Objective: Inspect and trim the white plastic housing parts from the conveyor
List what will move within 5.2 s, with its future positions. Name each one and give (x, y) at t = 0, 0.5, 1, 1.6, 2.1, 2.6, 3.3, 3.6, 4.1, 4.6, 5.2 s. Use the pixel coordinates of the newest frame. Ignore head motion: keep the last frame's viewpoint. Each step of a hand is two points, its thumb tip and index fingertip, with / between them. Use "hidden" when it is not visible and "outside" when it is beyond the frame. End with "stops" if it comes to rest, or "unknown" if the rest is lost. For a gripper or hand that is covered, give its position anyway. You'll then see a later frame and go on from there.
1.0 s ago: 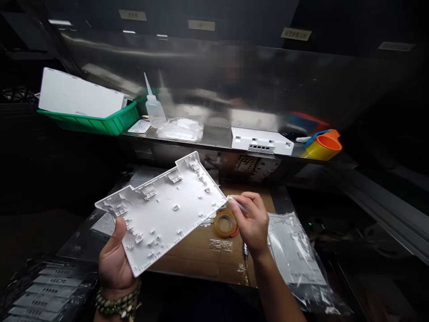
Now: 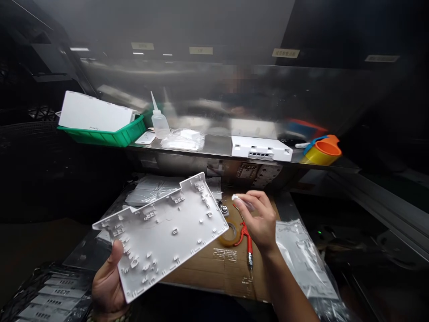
white plastic housing: (166, 234) (180, 247) (191, 242) (192, 239) (183, 255) (215, 258) (258, 258) (239, 255) (223, 249) (208, 234) (207, 233)
small white trimming tool: (241, 201) (235, 190) (240, 198) (209, 222) (227, 230) stops
clear plastic bag: (197, 197) (197, 197) (197, 197) (197, 197) (197, 197) (197, 197) (200, 206) (195, 207) (190, 208) (187, 210) (185, 210)
left hand: (127, 239)/(141, 216) (129, 246)/(141, 219) (162, 238)/(162, 217) (194, 234)/(191, 218) (170, 248)/(161, 233) (189, 232)/(196, 234) (199, 218)/(198, 214) (200, 218)/(200, 214) (199, 215)/(199, 212) (202, 213)/(202, 210) (201, 205)/(204, 197)
right hand: (239, 200)/(236, 197) (232, 190)/(229, 186) (231, 195)/(230, 192) (202, 223)/(199, 217) (224, 226)/(225, 229) (242, 248)/(237, 251) (295, 283)/(287, 270) (261, 273)/(260, 264) (238, 264)/(239, 256) (214, 247)/(216, 243) (212, 247)/(214, 244)

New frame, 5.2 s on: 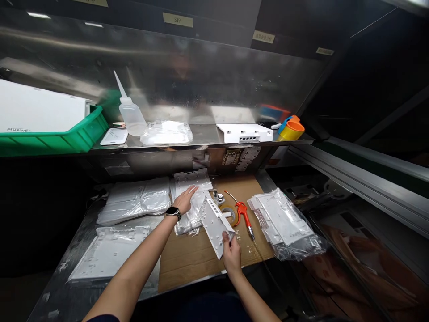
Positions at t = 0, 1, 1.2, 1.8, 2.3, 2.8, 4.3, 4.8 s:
white plastic housing: (215, 224) (209, 231) (213, 235) (223, 241) (271, 232) (281, 216) stops
white plastic housing: hidden hidden hidden hidden hidden hidden (359, 177) (243, 208)
clear plastic bag: (194, 207) (196, 213) (205, 222) (221, 238) (280, 242) (288, 220) stops
left hand: (197, 201)/(198, 192) (193, 195)/(202, 188) (200, 208)/(212, 204) (234, 260)/(240, 223) outside/(311, 304) (285, 248)/(281, 220) (272, 200)/(257, 184) unknown
right hand: (225, 234)/(223, 232) (223, 238)/(218, 233) (228, 235)/(223, 235) (253, 243)/(248, 230) (299, 243)/(296, 225) (299, 234)/(290, 225) outside (291, 203)/(289, 195)

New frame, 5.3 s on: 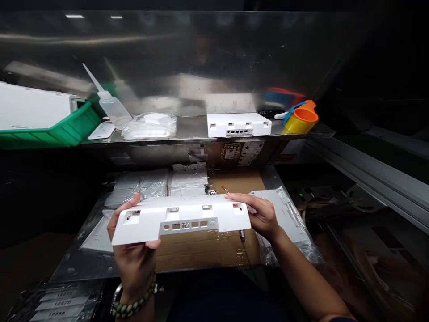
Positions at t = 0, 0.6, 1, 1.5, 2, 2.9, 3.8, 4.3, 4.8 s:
white plastic housing: (182, 218) (187, 229) (155, 230) (151, 235) (149, 234) (159, 228) stops
small white trimming tool: hidden hidden (216, 210) (213, 193) (212, 192) (215, 201) (186, 230) (167, 249) (177, 237)
right hand: (238, 208)/(231, 197) (230, 210)/(220, 204) (213, 214)/(214, 210) (214, 193)/(214, 191) (212, 191)/(211, 190) (209, 200)/(208, 196) (177, 229)/(175, 227) (162, 248)/(159, 246) (172, 235)/(169, 234)

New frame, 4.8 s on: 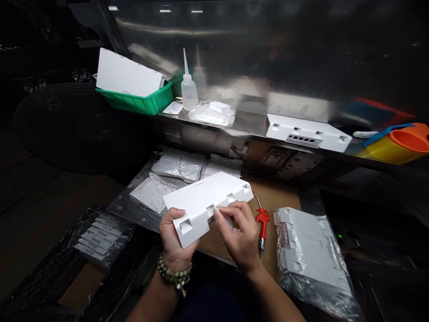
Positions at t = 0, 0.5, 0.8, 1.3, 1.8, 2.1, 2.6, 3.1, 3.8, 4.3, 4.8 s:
white plastic housing: (206, 204) (213, 205) (209, 205) (210, 207) (216, 207) (220, 207) (221, 204) (220, 210) (226, 214) (223, 210) (216, 198)
small white trimming tool: (224, 217) (232, 209) (191, 230) (192, 230) (248, 217) (278, 208) (271, 207) (240, 216) (213, 232) (264, 216) (290, 211)
left hand: (186, 208)/(186, 191) (177, 194)/(190, 190) (181, 195)/(198, 188) (191, 196)/(203, 190) unknown
right hand: (219, 214)/(217, 212) (231, 213)/(232, 200) (192, 232)/(186, 225) (195, 233)/(187, 227) (244, 214)/(242, 216) (279, 200)/(278, 197) (271, 200)/(271, 199) (237, 222)/(246, 214) (209, 237)/(200, 238) (261, 222)/(267, 211) (287, 210)/(297, 206)

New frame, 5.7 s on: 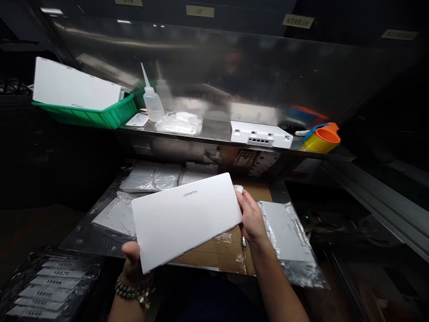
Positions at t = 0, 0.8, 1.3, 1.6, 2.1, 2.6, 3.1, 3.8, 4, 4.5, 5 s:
white plastic housing: (186, 219) (192, 219) (198, 219) (185, 200) (187, 205) (181, 204) (168, 211) (169, 230) (174, 241) (176, 241) (176, 251)
small white trimming tool: (239, 190) (247, 202) (250, 213) (240, 203) (160, 255) (178, 239) (226, 211) (234, 202) (224, 192) (218, 198) (175, 227)
left hand: (139, 232)/(168, 212) (171, 234)/(162, 230) (145, 204)/(172, 196) (157, 195)/(177, 189) (167, 194)/(189, 188) (157, 196)/(178, 188) (119, 213)/(141, 198) (126, 226)/(148, 202) (127, 236)/(145, 208) (149, 237)/(141, 210) (181, 233)/(174, 211)
right hand: (237, 191)/(230, 188) (251, 196)/(241, 192) (256, 207)/(245, 201) (240, 202)/(239, 191) (172, 251)/(163, 246) (187, 238)/(181, 234) (228, 211)/(225, 206) (234, 201)/(232, 198) (225, 193)/(222, 189) (220, 195)/(218, 193) (188, 222)/(181, 218)

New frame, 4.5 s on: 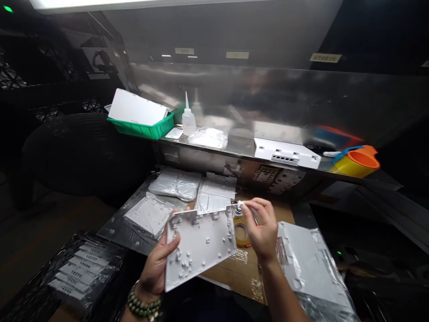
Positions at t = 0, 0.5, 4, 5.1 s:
white plastic housing: (200, 244) (202, 252) (218, 261) (253, 259)
small white trimming tool: (245, 207) (211, 226) (240, 231) hidden
left hand: (178, 235)/(172, 210) (208, 236)/(202, 215) unknown
right hand: (245, 206)/(243, 204) (216, 226)/(211, 222) (250, 265)/(239, 260) (272, 285)/(269, 275)

